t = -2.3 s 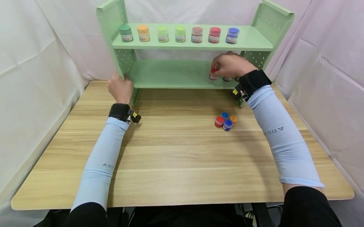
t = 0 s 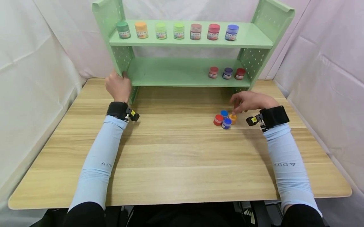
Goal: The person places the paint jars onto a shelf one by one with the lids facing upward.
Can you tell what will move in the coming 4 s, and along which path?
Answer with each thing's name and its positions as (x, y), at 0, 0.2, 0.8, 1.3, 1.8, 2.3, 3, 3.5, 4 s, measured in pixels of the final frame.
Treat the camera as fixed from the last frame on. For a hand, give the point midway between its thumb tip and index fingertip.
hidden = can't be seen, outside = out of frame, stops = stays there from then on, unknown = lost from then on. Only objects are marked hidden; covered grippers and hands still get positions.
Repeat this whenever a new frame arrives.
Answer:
small orange paint jar: (233, 119) (233, 119) (234, 114) (234, 115) (234, 112) (233, 108) (233, 108) (233, 105) (229, 100)
right hand: (232, 110) (233, 116) (236, 112) (233, 112) (232, 111) (232, 108) (233, 109) (233, 106) (228, 102)

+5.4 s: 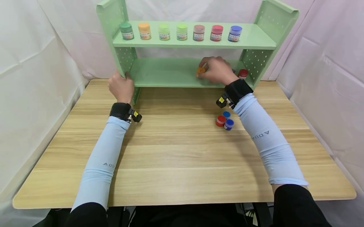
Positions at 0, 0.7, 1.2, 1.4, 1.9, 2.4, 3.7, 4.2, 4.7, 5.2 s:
right hand: (199, 70) (200, 69) (212, 79) (217, 90) (224, 105) (223, 112) stops

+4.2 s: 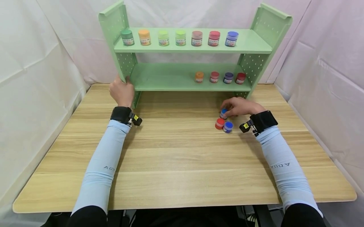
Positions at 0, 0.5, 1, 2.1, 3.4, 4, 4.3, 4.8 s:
small light blue paint jar: (224, 113) (224, 114) (224, 113) (224, 110) (191, 79) (181, 78) stops
right hand: (223, 113) (224, 114) (223, 113) (224, 111) (189, 77) (178, 76) stops

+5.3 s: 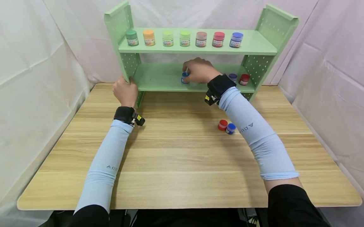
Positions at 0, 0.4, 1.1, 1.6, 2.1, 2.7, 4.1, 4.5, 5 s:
small royal blue paint jar: (230, 129) (230, 129) (230, 129) (230, 129) (231, 129) (232, 126) (229, 113) stops
right hand: (183, 75) (187, 76) (211, 105) (223, 115) (231, 125) (232, 123) (228, 113) stops

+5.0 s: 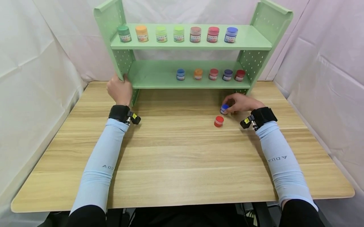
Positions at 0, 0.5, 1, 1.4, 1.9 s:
small royal blue paint jar: (224, 109) (223, 106) (215, 102) (201, 88) (177, 74)
right hand: (225, 109) (222, 106) (215, 103) (200, 87) (175, 72)

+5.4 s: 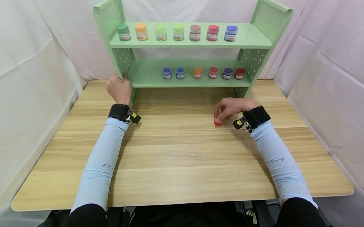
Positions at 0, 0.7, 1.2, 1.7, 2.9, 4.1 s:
small bright red paint jar: (218, 120) (217, 113) (218, 112) (217, 109) stops
right hand: (218, 119) (218, 112) (219, 109) (218, 108) stops

